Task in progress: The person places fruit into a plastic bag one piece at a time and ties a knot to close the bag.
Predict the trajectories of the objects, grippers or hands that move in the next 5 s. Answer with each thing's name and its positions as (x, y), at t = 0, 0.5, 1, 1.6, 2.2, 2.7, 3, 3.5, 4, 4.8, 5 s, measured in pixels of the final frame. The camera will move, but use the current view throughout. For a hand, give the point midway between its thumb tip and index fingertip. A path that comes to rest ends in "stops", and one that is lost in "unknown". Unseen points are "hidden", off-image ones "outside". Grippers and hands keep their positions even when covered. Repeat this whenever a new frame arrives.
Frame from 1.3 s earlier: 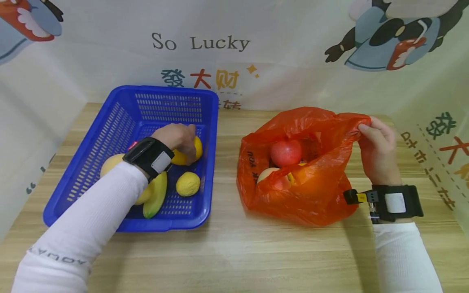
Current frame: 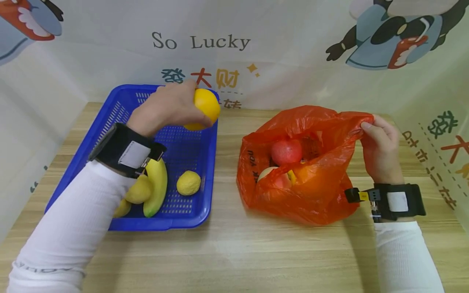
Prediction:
smooth yellow orange: (201, 110) (245, 120) (264, 137) (280, 144) (287, 150) (287, 151) (285, 153) (280, 155) stops
left hand: (202, 113) (243, 122) (262, 138) (277, 144) (284, 148) (282, 151) (281, 154) (275, 156) stops

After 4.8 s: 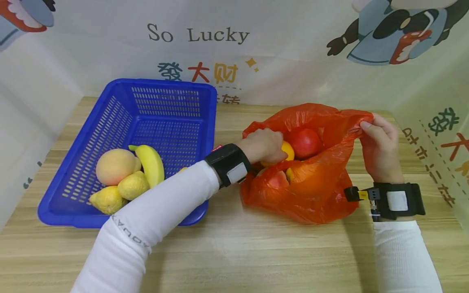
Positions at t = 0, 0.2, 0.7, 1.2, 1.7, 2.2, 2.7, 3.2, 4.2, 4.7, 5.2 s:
pale peach: (116, 167) (116, 167) (116, 167) (116, 167) (116, 167) (116, 167) (116, 167) (116, 167) (120, 166) (122, 142) (171, 117)
left hand: (272, 154) (271, 153) (259, 141) (228, 127) (193, 124) (159, 142) (148, 161) (141, 157) (136, 155) (141, 142) (181, 114)

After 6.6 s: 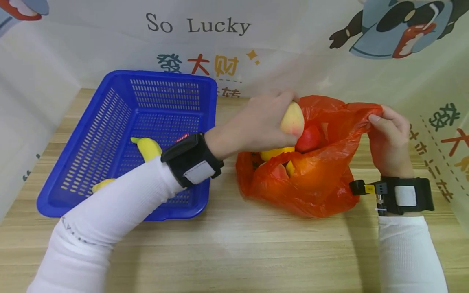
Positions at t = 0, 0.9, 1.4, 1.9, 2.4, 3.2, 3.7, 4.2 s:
pale peach: (287, 121) (305, 132) (306, 136) (309, 139) (309, 145) hidden hidden (307, 152)
left hand: (288, 122) (305, 132) (307, 136) (311, 139) (309, 148) (306, 157) (300, 159) (301, 154)

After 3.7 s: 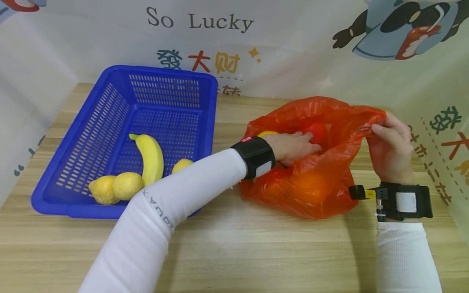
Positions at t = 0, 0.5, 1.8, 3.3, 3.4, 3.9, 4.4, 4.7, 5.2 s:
yellow banana: (152, 161) (152, 161) (152, 161) (161, 165) (162, 162) (163, 137) (165, 111) (185, 100) (220, 99)
left hand: (300, 159) (301, 154) (166, 131) (173, 155) (174, 153) (178, 127) (178, 107) (191, 101) (220, 101)

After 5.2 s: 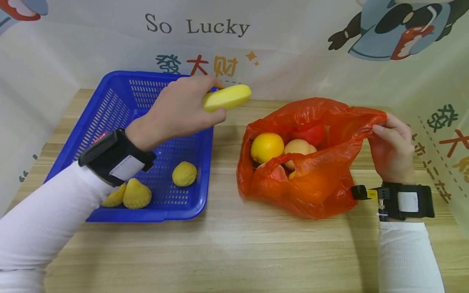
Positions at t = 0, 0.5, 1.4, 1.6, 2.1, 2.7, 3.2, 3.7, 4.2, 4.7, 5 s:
yellow banana: (214, 101) (249, 112) (290, 137) (293, 139) (300, 149) (302, 150) (306, 145) (308, 142) (311, 150) (317, 157) (317, 157)
left hand: (218, 104) (251, 115) (287, 139) (290, 141) (295, 150) (297, 151) (301, 148) (303, 146) (304, 154) (299, 165) (299, 166)

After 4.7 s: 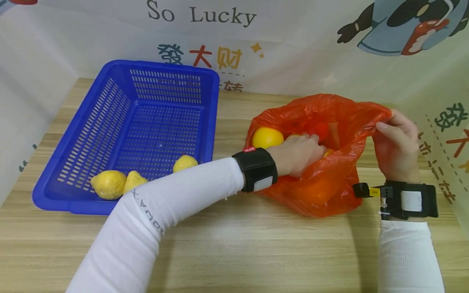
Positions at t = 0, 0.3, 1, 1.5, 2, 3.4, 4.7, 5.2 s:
small yellow lemon: (185, 164) (185, 164) (185, 164) (185, 164) (185, 164) (185, 169) (183, 122) (220, 91)
left hand: (302, 162) (302, 163) (309, 153) (287, 131) (230, 118) (186, 174) (186, 126) (223, 96)

